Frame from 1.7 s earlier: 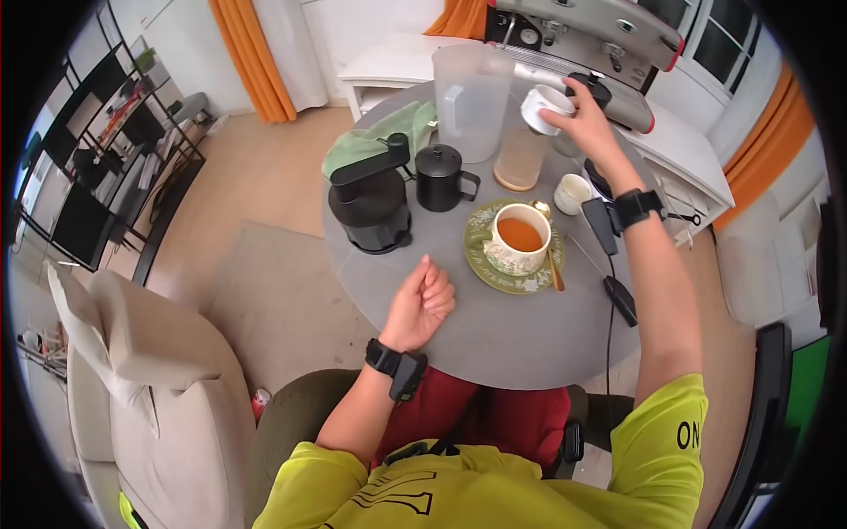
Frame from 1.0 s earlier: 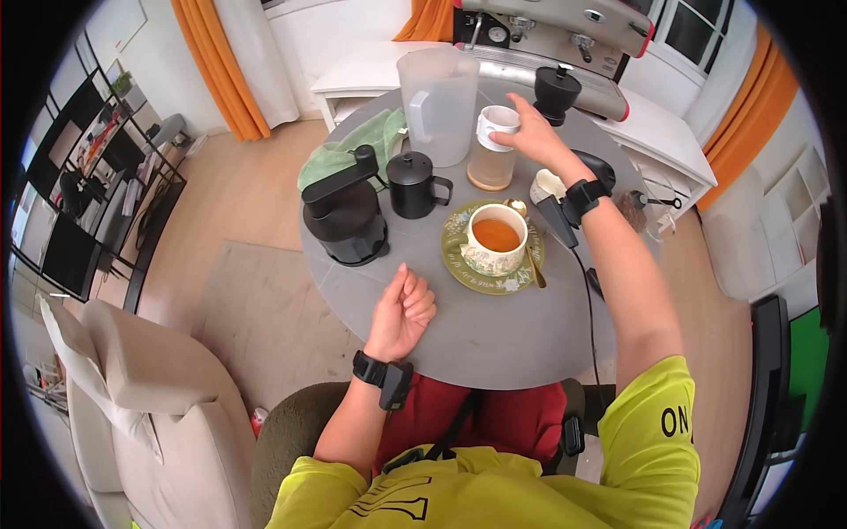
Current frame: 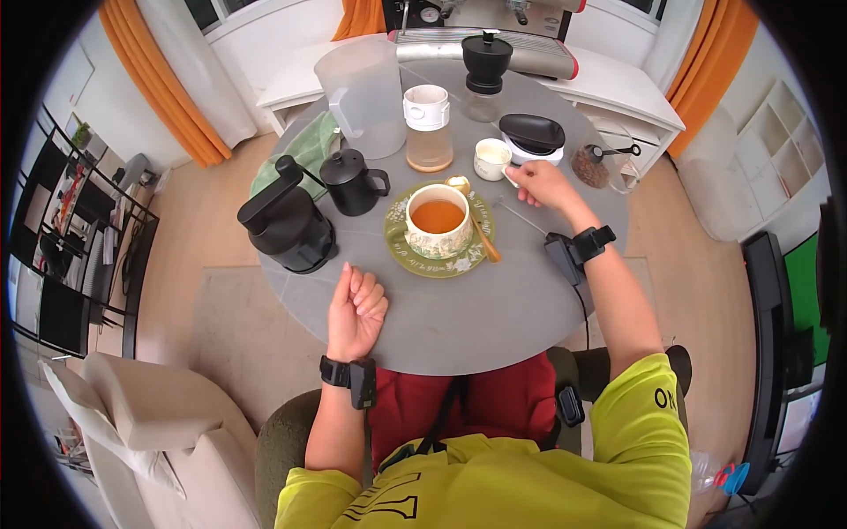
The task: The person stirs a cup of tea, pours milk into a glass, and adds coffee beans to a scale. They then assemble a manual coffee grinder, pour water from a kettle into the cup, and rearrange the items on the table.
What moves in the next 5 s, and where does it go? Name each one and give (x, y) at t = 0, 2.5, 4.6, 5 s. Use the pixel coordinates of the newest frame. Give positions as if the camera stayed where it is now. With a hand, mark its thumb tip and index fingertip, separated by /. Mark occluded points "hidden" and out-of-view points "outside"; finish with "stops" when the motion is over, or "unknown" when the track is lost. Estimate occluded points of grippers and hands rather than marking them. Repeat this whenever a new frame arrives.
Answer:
black measuring spoon: (614, 151) (619, 144) (610, 112) (625, 150)
right hand: (505, 172)/(519, 190) (647, 149)/(641, 144) (643, 129)/(637, 124) (651, 154)/(649, 153)

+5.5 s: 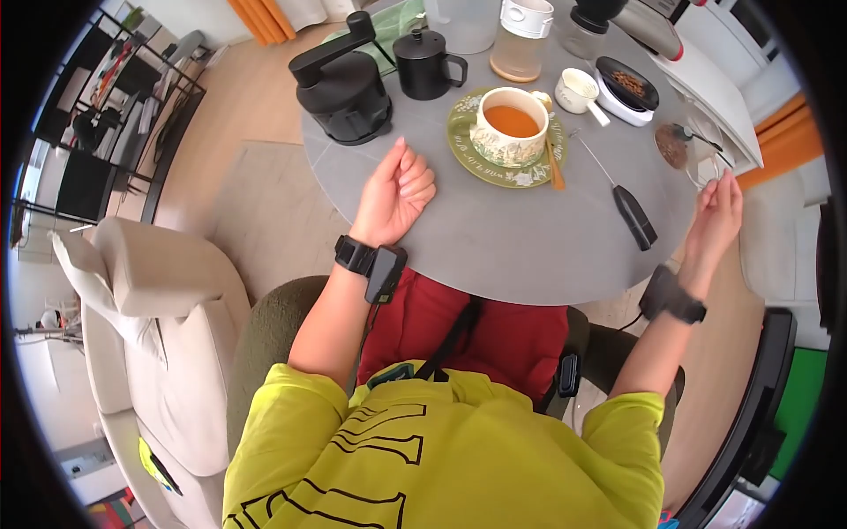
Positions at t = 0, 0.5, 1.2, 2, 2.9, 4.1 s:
black oval weighing tray: (627, 83) (627, 83) (627, 83) (627, 83) (627, 83) (601, 14)
left hand: (399, 140)/(401, 169) (428, 142)/(435, 158) (434, 145)/(431, 175) (439, 148)/(434, 177) (400, 144)/(404, 167) (402, 146)/(407, 171)
right hand: (722, 175)/(720, 168) (643, 211)/(626, 213) (634, 211)/(619, 213) (628, 209)/(613, 213) (661, 102)/(660, 93) (602, 35)/(609, 5)

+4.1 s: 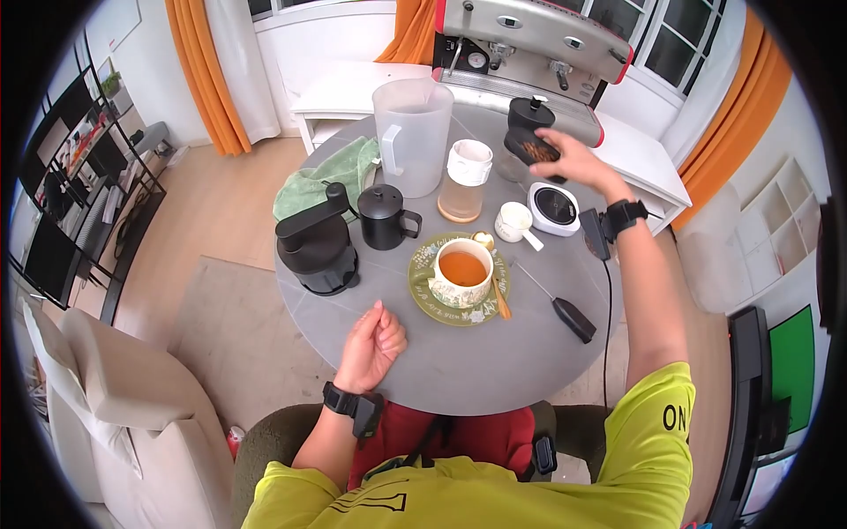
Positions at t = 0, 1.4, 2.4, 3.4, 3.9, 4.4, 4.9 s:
black oval weighing tray: (532, 149) (491, 77) (551, 197) stops
right hand: (533, 173)/(539, 135) (496, 103)/(502, 57) (554, 217)/(559, 175) (636, 231)/(638, 231) (642, 226)/(642, 222) (647, 228)/(640, 227) (665, 241)/(660, 233)

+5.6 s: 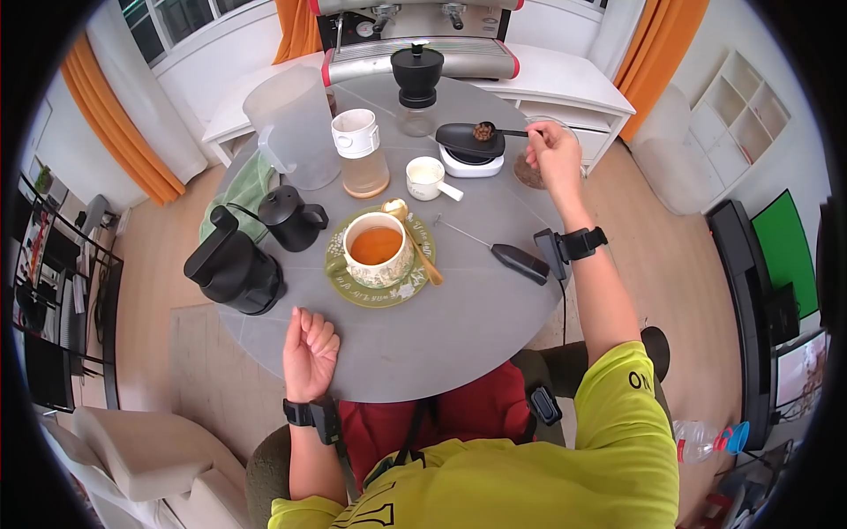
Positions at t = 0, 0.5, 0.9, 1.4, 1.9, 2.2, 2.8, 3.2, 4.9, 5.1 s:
black measuring spoon: (506, 132) (496, 130) (577, 118) (554, 148) stops
black oval weighing tray: (468, 140) (468, 140) (468, 140) (468, 140) (468, 140) (468, 140) (468, 140) (468, 140) (295, 72) (293, 74)
right hand: (533, 132)/(528, 130) (519, 140)/(516, 135) (606, 128)/(600, 125) (574, 145)/(573, 147) (555, 205)/(543, 206) (515, 248)/(503, 253) (509, 218)/(500, 226) (483, 140)/(483, 104) (321, 77)/(293, 34) (318, 58)/(278, 38)

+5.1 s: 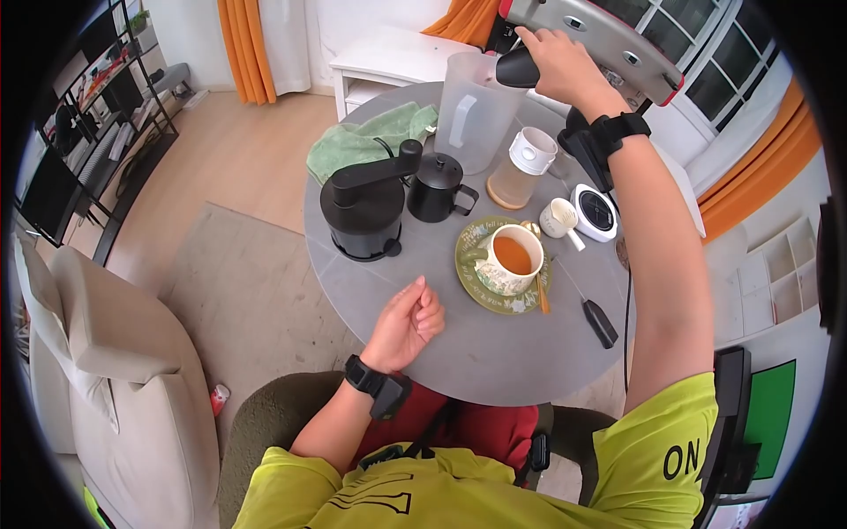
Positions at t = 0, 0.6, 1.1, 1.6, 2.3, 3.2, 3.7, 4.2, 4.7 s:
black oval weighing tray: (520, 69) (609, 118) (601, 201) (604, 206) stops
black gooseneck kettle: (434, 188) (434, 188) (434, 188) (434, 188) (434, 188) (434, 188) (434, 188) (435, 187) (448, 159)
right hand: (546, 71)/(522, 30) (608, 137)/(632, 99) (601, 218)/(622, 186) (607, 209)/(629, 186) (607, 312)/(592, 323) (595, 309)/(581, 323) (510, 197)/(506, 198) (461, 198)/(472, 197) (480, 167)/(488, 177)

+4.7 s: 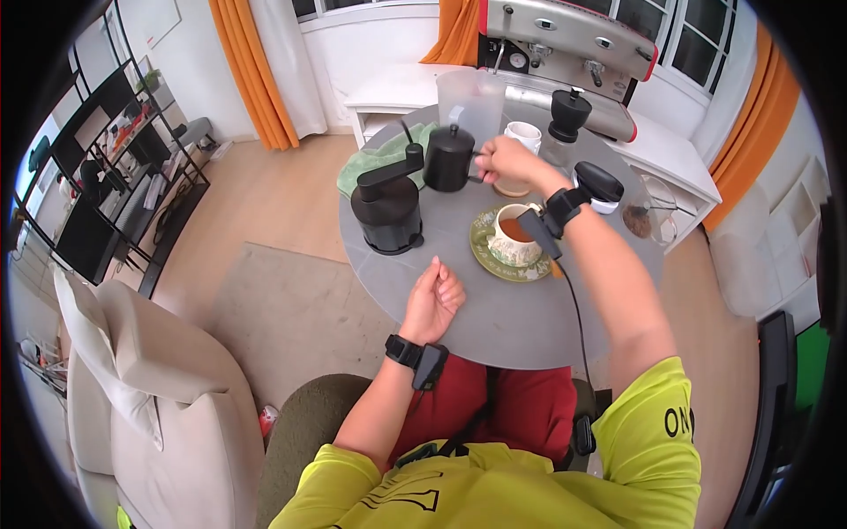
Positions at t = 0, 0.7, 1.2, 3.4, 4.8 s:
black gooseneck kettle: (449, 159) (621, 178) (616, 233) (593, 205) (594, 206)
right hand: (475, 160)/(484, 167) (661, 174)/(664, 190) (646, 218)/(650, 221) (601, 176)/(608, 169) (627, 178)/(635, 181)

